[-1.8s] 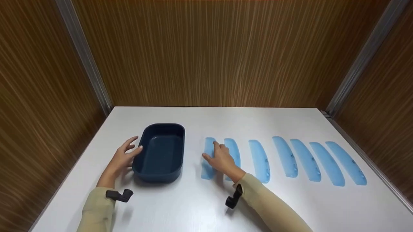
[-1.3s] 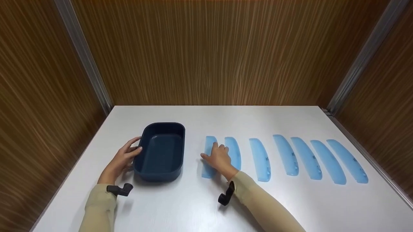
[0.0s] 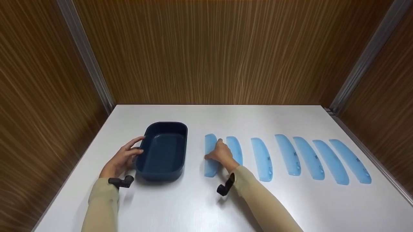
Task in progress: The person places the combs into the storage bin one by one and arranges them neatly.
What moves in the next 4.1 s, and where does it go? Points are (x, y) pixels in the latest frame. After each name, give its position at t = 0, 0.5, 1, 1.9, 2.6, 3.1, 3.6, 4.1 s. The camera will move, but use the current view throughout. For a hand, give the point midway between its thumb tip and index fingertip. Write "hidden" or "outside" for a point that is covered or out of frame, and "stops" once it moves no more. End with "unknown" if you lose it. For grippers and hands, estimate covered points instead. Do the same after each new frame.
light blue comb: (211, 153) (209, 156) (207, 156) (199, 147) (190, 143) (181, 145) (174, 144) (166, 147)
right hand: (216, 147) (216, 146) (214, 146) (207, 138) (199, 134) (190, 135) (184, 135) (177, 138)

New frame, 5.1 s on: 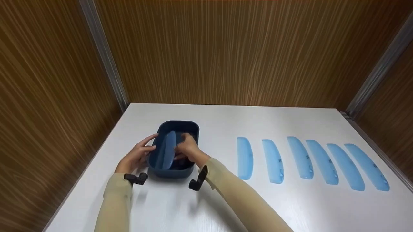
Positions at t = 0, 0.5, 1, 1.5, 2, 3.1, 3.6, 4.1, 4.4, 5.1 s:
right hand: (182, 140) (182, 139) (184, 139) (190, 139) (200, 138) (222, 142) (234, 139) (246, 141) (249, 145) (247, 152)

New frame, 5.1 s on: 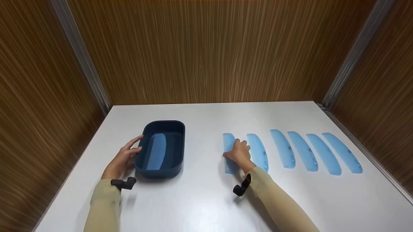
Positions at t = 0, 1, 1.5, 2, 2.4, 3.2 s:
light blue comb: (230, 153) (230, 152) (227, 152) (220, 152) (215, 147) (204, 139)
right hand: (233, 147) (236, 145) (233, 146) (227, 145) (223, 142) (214, 136)

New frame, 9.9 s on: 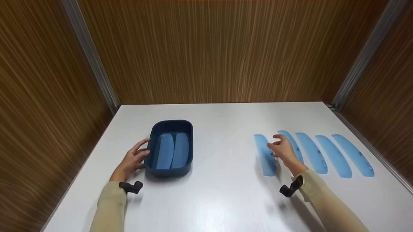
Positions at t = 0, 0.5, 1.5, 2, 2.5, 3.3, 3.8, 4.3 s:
light blue comb: (265, 155) (265, 155) (265, 156) (266, 157) (262, 157) (252, 152) (246, 151) (238, 150)
right hand: (274, 138) (270, 143) (267, 149) (268, 148) (268, 146) (260, 142) (255, 141) (247, 140)

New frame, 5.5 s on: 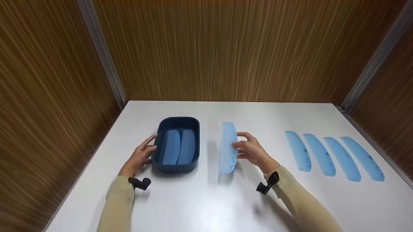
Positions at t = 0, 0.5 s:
light blue comb: (228, 148) (219, 143)
right hand: (237, 138) (228, 133)

